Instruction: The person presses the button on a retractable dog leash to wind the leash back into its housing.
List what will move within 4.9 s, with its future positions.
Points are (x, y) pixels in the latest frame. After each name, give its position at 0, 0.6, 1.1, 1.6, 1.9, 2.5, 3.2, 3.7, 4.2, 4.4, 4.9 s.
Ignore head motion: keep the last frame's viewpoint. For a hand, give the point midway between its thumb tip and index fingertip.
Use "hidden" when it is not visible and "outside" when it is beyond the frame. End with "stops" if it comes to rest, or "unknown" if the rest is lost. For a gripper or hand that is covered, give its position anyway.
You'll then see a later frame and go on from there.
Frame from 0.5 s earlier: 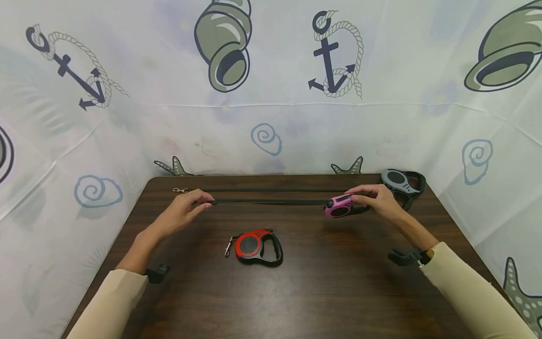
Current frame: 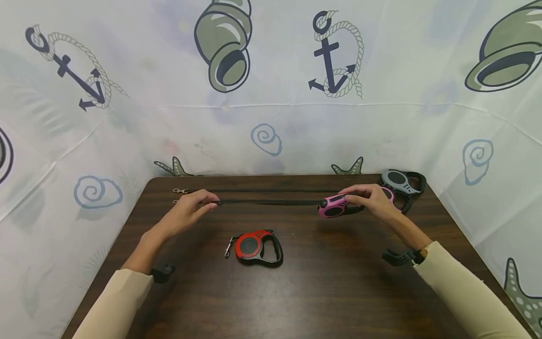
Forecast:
pink retractable dog leash: (337, 206) (329, 206) (322, 206) (318, 205) (314, 205) (306, 206) (295, 207) (289, 209) (284, 207) (281, 208) (275, 208)
left hand: (210, 205) (216, 206) (221, 206) (224, 207) (227, 207) (237, 208) (249, 210) (254, 211) stops
right hand: (337, 195) (328, 195) (322, 195) (317, 195) (313, 195) (306, 195) (294, 198) (286, 200) (281, 196) (280, 195) (274, 195)

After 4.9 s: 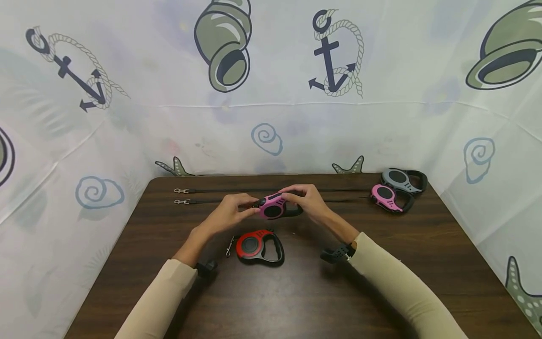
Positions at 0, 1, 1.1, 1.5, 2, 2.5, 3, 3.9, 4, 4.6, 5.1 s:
pink retractable dog leash: (276, 207) (257, 210) (256, 211) (255, 215) stops
left hand: (254, 207) (240, 208) (239, 208) (238, 211) (237, 214) (234, 214) (221, 209) (197, 202) (195, 201) (190, 199) (189, 199)
right hand: (275, 194) (256, 197) (256, 198) (257, 203) (260, 207) (264, 208) (279, 210) (315, 212) (322, 211) (352, 202) (374, 201)

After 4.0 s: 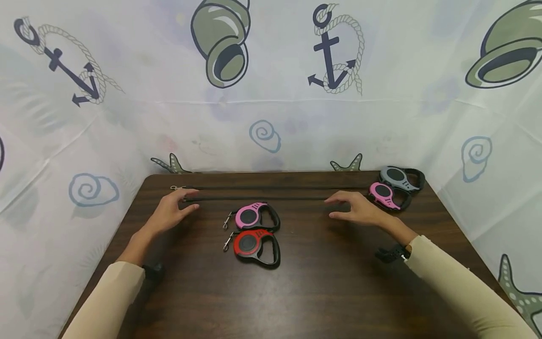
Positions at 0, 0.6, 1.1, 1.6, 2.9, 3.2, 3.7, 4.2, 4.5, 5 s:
left hand: (192, 199) (186, 197) (185, 197) (182, 199) (182, 201) (182, 202) (181, 200) (179, 196) (176, 195) (174, 194)
right hand: (320, 209) (351, 200) (373, 199) (382, 199) (377, 202) (377, 202) (378, 201) (380, 199) (381, 194) (385, 186)

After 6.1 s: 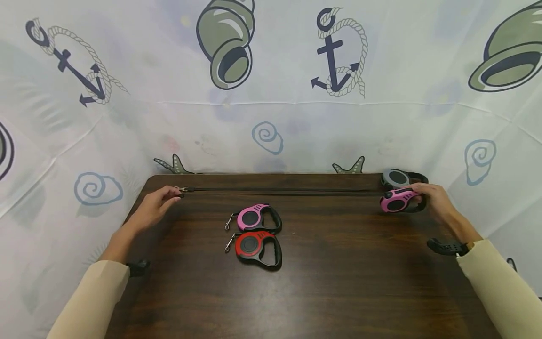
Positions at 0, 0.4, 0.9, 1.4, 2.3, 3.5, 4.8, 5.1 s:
pink retractable dog leash: (401, 201) (401, 203) (402, 203) (401, 199) (393, 200) (376, 203) (355, 206) (351, 207)
left hand: (173, 197) (172, 199) (171, 199) (173, 198) (180, 198) (185, 199) (197, 203) (199, 203)
right hand: (400, 186) (400, 190) (400, 191) (400, 187) (389, 191) (373, 194) (354, 197) (349, 198)

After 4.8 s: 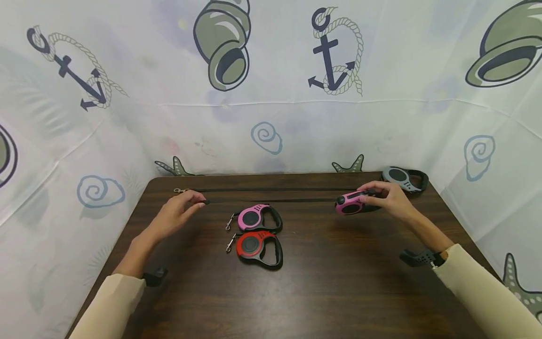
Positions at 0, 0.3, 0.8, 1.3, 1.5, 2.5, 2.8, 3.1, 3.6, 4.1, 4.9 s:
pink retractable dog leash: (354, 203) (350, 204) (342, 206) (336, 206) (333, 206) (321, 208) (318, 208) (316, 209) (311, 211) (305, 213) (302, 214)
left hand: (197, 203) (200, 204) (204, 205) (209, 205) (211, 205) (226, 207) (231, 208) (236, 210) (245, 211) (256, 213) (268, 216)
right hand: (353, 194) (348, 196) (341, 197) (335, 197) (332, 198) (321, 200) (318, 200) (315, 201) (311, 202) (305, 204) (300, 206)

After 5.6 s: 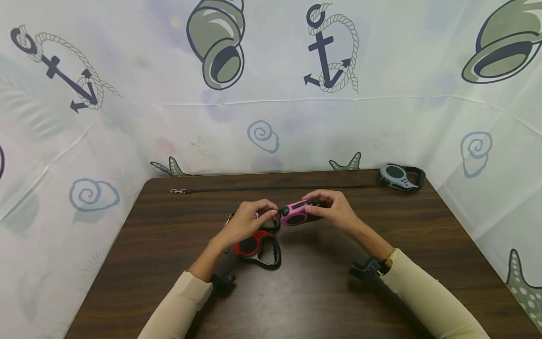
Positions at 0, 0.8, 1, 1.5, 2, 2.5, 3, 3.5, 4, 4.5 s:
left hand: (271, 214) (279, 211) (280, 210) (285, 210) (286, 209) (287, 210) (287, 210) (275, 197) (240, 189) (203, 190)
right hand: (298, 203) (301, 198) (302, 197) (306, 197) (305, 200) (304, 202) (304, 203) (316, 196) (340, 192) (369, 187)

